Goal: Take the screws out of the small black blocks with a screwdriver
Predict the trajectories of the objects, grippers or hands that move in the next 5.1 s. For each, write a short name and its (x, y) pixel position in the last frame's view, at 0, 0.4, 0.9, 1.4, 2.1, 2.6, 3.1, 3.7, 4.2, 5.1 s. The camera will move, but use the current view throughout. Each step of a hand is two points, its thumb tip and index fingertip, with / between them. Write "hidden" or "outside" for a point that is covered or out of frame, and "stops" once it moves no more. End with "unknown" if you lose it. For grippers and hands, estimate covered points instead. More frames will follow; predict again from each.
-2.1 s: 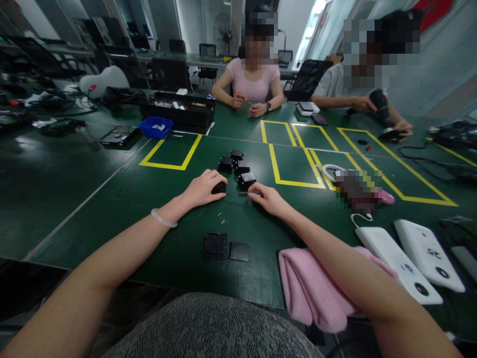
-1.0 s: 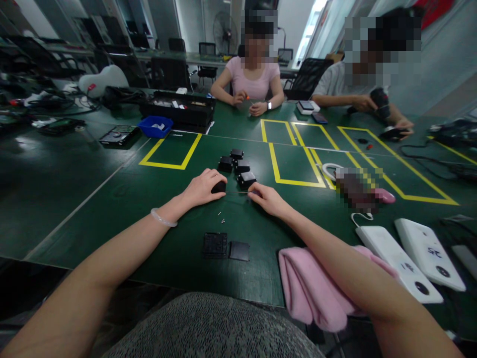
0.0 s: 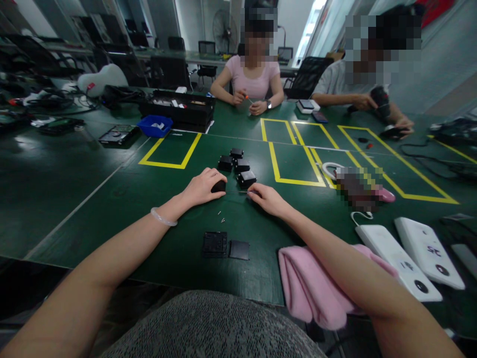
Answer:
right hand: (248, 193)/(248, 196) (248, 193)/(247, 196) (248, 195)/(247, 194) (248, 195)/(247, 194) (249, 192)/(248, 195) (248, 194)/(245, 194) (249, 188)/(252, 189) stops

